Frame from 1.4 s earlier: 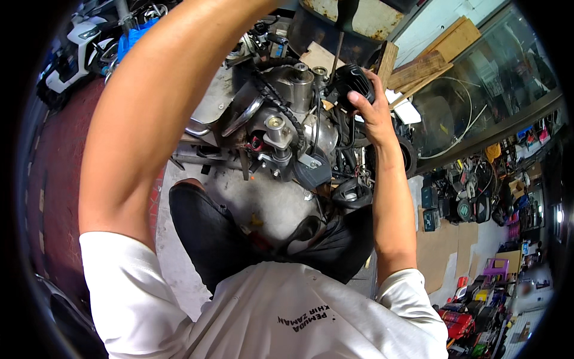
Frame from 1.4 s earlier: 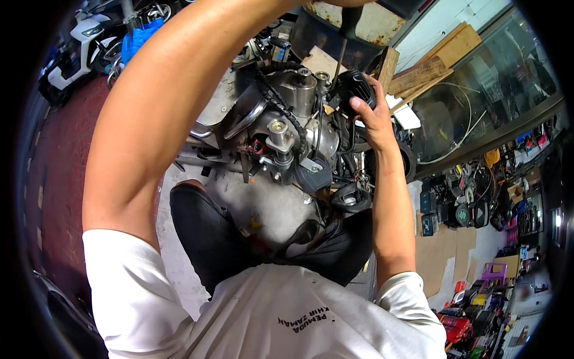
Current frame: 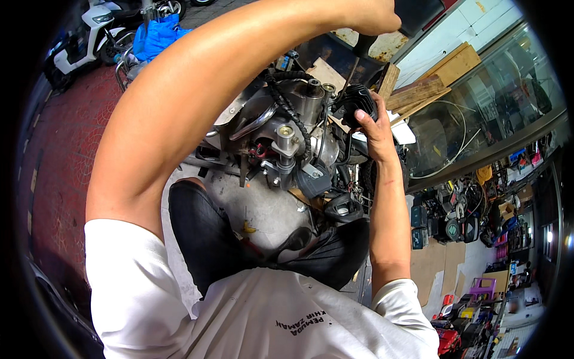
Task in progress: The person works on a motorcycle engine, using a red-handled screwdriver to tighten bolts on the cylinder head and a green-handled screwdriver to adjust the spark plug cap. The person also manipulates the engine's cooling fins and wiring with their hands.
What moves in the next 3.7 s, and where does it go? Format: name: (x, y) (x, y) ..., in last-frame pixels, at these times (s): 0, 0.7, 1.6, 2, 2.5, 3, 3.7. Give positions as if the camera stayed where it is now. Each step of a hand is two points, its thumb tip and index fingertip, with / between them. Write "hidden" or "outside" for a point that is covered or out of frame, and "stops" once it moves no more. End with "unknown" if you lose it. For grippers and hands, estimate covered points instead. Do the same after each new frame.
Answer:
green-handled screwdriver: (359, 56) (362, 62) (360, 52) (361, 58) (359, 58) outside outside
black finned LED spotlight: (360, 105) (358, 106) (355, 104) (355, 104) (358, 101) (340, 87) (334, 73)
left hand: (392, 17)/(370, 7) (398, 27)/(376, 16) (405, 20)/(389, 7) (408, 13)/(397, 7) (396, 16)/(383, 11) outside outside
right hand: (358, 111)/(363, 93) (362, 114)/(368, 96) (351, 112)/(360, 94) (351, 112)/(359, 93) (348, 107)/(360, 91) (334, 114)/(329, 108) (310, 98)/(311, 95)

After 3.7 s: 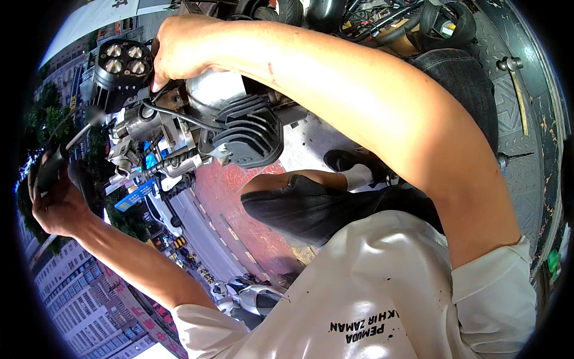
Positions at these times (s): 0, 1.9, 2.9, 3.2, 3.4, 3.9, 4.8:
green-handled screwdriver: (65, 151) hidden (66, 143) (67, 141) (72, 131) (70, 135) (67, 142)
black finned LED spotlight: (123, 65) (139, 59) (152, 40) (150, 44) (146, 50) (149, 48) (145, 51)
right hand: (158, 87)/(165, 70) (169, 82)/(165, 74) (180, 70)/(172, 62) (175, 75)/(172, 65) (169, 80)/(169, 68) (175, 76)/(171, 66) (171, 78)/(169, 67)

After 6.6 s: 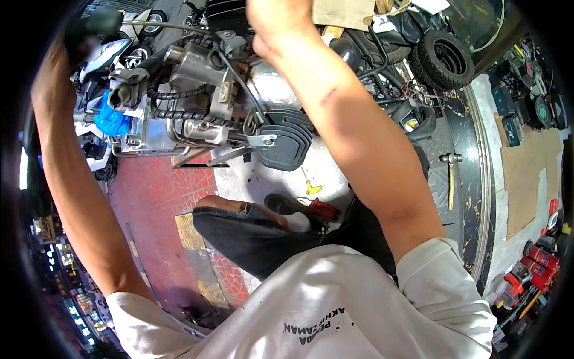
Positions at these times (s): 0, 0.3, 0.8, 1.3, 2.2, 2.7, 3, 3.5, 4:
green-handled screwdriver: (121, 22) (129, 19) (133, 39) (111, 111) (210, 149) (202, 141) (201, 141) (187, 131) (191, 135)
black finned LED spotlight: (230, 13) (235, 13) (271, 7) (275, 8) (269, 17) (270, 20) (271, 22) (270, 19) (266, 20)

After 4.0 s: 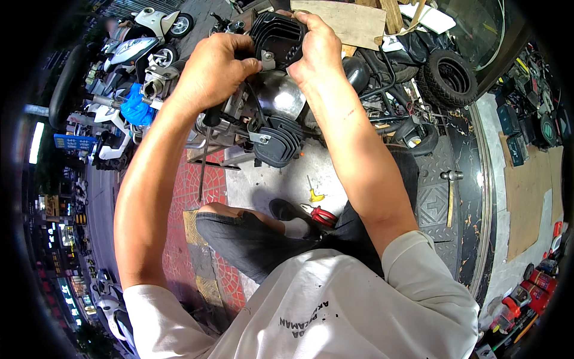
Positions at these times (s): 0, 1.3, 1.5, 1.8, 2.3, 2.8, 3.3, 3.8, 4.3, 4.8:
green-handled screwdriver: (209, 127) (209, 124) (211, 126) (216, 130) (218, 131) (224, 127) (227, 127) (222, 133) (224, 129) (236, 131)

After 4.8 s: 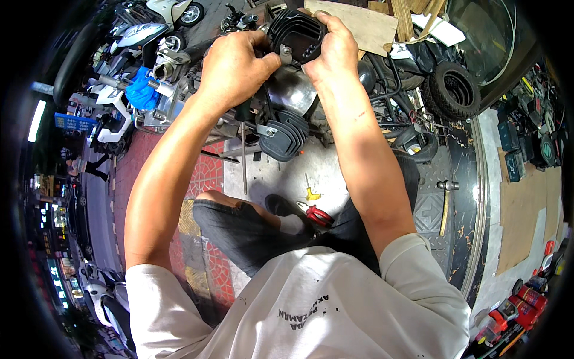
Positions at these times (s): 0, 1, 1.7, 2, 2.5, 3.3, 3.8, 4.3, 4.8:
green-handled screwdriver: (243, 121) (264, 128) (191, 188) (189, 156) (207, 173) (185, 168) (194, 162) (263, 138) (259, 142)
black finned LED spotlight: (297, 36) (316, 37) (341, 53) (305, 58) (305, 58) (305, 58) (305, 58) (343, 61) hidden
black finned LED spotlight: (283, 136) (283, 136) (283, 136) (283, 136) (283, 136) (283, 136) (283, 136) (283, 136) (317, 91)
small metal bolt: hidden (265, 40) (160, 123) (203, 139) (218, 162) hidden hidden hidden hidden
left hand: (270, 56)/(264, 49) (265, 43)/(264, 52) (155, 128)/(160, 123) (198, 142)/(198, 138) (215, 163)/(211, 161) (190, 157)/(192, 154) (194, 127)/(198, 126) (281, 137)/(273, 136) (274, 138)/(271, 123)
right hand: (322, 13)/(305, 9) (333, 17)/(317, 12) (350, 38)/(346, 35) (323, 69)/(323, 63) (219, 159)/(219, 152) (279, 174)/(280, 175) (361, 164)/(355, 163) (277, 86)/(286, 62) (301, 43)/(310, 31)

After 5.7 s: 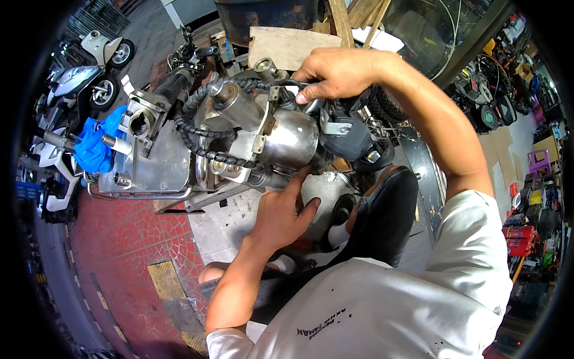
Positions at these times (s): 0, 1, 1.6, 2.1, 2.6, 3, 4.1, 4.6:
green-handled screwdriver: hidden hidden hidden hidden (286, 197) (283, 200) (255, 189) hidden
black finned LED spotlight: (345, 137) (247, 46) hidden hidden hidden hidden hidden hidden
steel front fork assembly with fender: (267, 131) (264, 128) (263, 130) (264, 135) (262, 142) (262, 142) (296, 102) (261, 128)
left hand: (315, 204)/(305, 167) (313, 180)/(276, 136) (316, 184)/(278, 138) (321, 191)/(288, 147) (297, 197)/(283, 199) (292, 201)/(283, 199) (262, 190)/(252, 190) (215, 190)/(209, 181)
right hand: (299, 101)/(310, 90) (232, 35)/(229, 27) (243, 83)/(242, 81) (238, 80)/(234, 75) (345, 203)/(341, 191) (327, 323)/(294, 333) (315, 101)/(308, 99) (307, 165)/(314, 145)

